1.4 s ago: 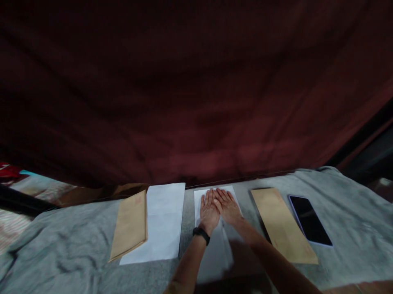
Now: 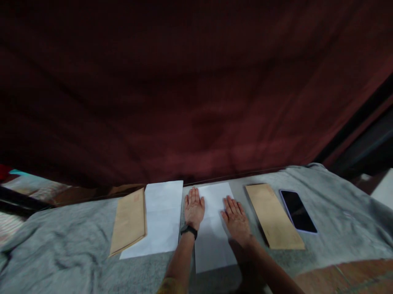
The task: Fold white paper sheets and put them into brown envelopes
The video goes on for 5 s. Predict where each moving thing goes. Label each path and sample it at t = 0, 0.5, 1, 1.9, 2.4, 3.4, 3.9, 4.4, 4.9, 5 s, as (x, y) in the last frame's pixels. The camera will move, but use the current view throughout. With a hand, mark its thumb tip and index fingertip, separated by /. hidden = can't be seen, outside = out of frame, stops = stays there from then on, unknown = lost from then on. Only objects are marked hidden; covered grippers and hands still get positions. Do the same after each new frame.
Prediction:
white paper sheet: (218, 224) (218, 224) (218, 224) (218, 224) (218, 224) (218, 224) (218, 224) (222, 237) (220, 231) (219, 224)
left hand: (201, 200)/(197, 190) (213, 211)/(210, 198) (215, 244)/(210, 225) (212, 251)/(206, 231) (207, 269)/(207, 247) (217, 264)/(217, 241) (213, 288)/(213, 257) (198, 286)/(209, 274) (201, 249)/(194, 231) (200, 245)/(196, 231)
right hand: (224, 213)/(225, 200) (229, 216)/(231, 202) (231, 216)/(233, 202) (236, 247)/(237, 227) (241, 252)/(244, 232) (231, 251)/(228, 232) (247, 252)/(244, 233) (271, 263)/(250, 246) (249, 241)/(241, 235) (248, 236)/(243, 233)

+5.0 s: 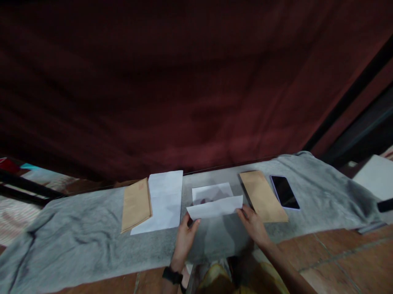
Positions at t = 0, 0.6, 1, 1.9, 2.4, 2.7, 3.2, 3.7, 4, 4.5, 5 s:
left hand: (198, 220)/(195, 211) (196, 215)/(192, 204) (196, 216)/(195, 207) (196, 218)/(198, 209) (211, 215)/(210, 202) (224, 213)/(218, 199) (208, 213)/(204, 200) (208, 213)/(204, 200) (209, 210)/(206, 198) (209, 204)/(207, 193) (207, 206)/(208, 194)
right hand: (239, 212)/(235, 211) (235, 205)/(234, 197) (234, 206)/(235, 200) (220, 209)/(218, 197) (224, 209)/(225, 196) (227, 210)/(224, 196) (225, 208)/(224, 195) (219, 203)/(217, 192) (221, 202)/(221, 190) (222, 202)/(221, 191) (210, 203)/(209, 194)

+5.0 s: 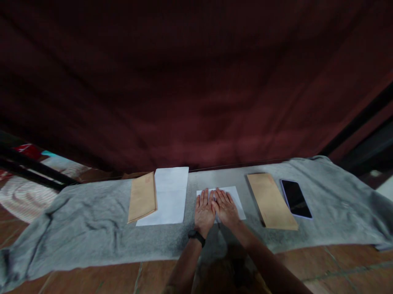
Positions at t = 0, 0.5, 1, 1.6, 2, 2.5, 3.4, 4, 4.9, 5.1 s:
left hand: (212, 204)/(212, 193) (213, 203)/(212, 192) (206, 204)/(202, 193) (218, 214)/(220, 200) (211, 217)/(207, 203) (216, 212)/(211, 199) (218, 203)/(218, 191) (206, 205)/(202, 193) (209, 204)/(208, 193) (220, 207)/(221, 196)
right hand: (215, 202)/(214, 193) (223, 201)/(224, 191) (231, 203)/(233, 191) (220, 210)/(218, 198) (229, 213)/(230, 199) (232, 214)/(234, 200) (223, 201)/(222, 191) (229, 201)/(231, 190) (227, 228)/(221, 218) (226, 228)/(222, 218)

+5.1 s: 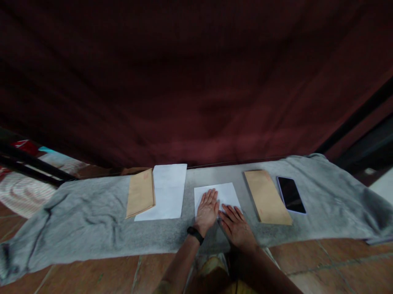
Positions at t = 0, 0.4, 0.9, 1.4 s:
left hand: (217, 203)/(218, 193) (218, 196)/(216, 184) (220, 215)/(219, 202) (224, 239)/(223, 217)

